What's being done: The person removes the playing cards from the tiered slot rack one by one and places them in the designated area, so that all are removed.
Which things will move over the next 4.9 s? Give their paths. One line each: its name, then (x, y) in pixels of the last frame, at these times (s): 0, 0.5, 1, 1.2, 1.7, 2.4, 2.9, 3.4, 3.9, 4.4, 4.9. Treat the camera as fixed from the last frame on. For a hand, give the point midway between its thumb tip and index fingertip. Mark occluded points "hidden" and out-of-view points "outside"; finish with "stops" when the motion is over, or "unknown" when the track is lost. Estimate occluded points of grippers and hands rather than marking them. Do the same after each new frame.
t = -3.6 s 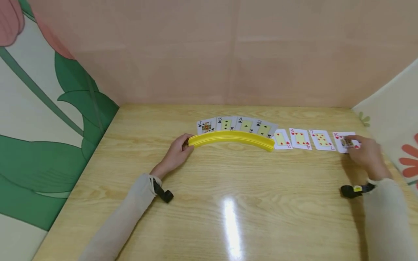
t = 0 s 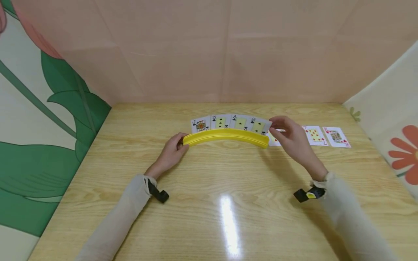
two of spades playing card: (259, 127) (259, 129) (264, 128) (267, 126) (269, 132) (276, 155) (283, 160) stops
right hand: (278, 125) (277, 129) (283, 125) (285, 123) (290, 122) (290, 150) (295, 156) (293, 158) (292, 158) (292, 158) (293, 150)

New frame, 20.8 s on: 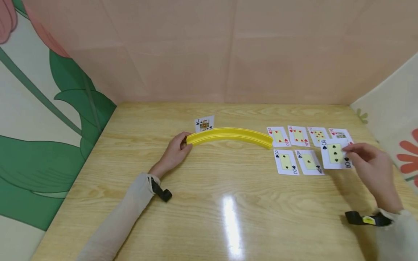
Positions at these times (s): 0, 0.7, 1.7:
three of spades playing card: (336, 154) (341, 163) (335, 163)
right hand: (355, 150) (358, 159) (346, 162)

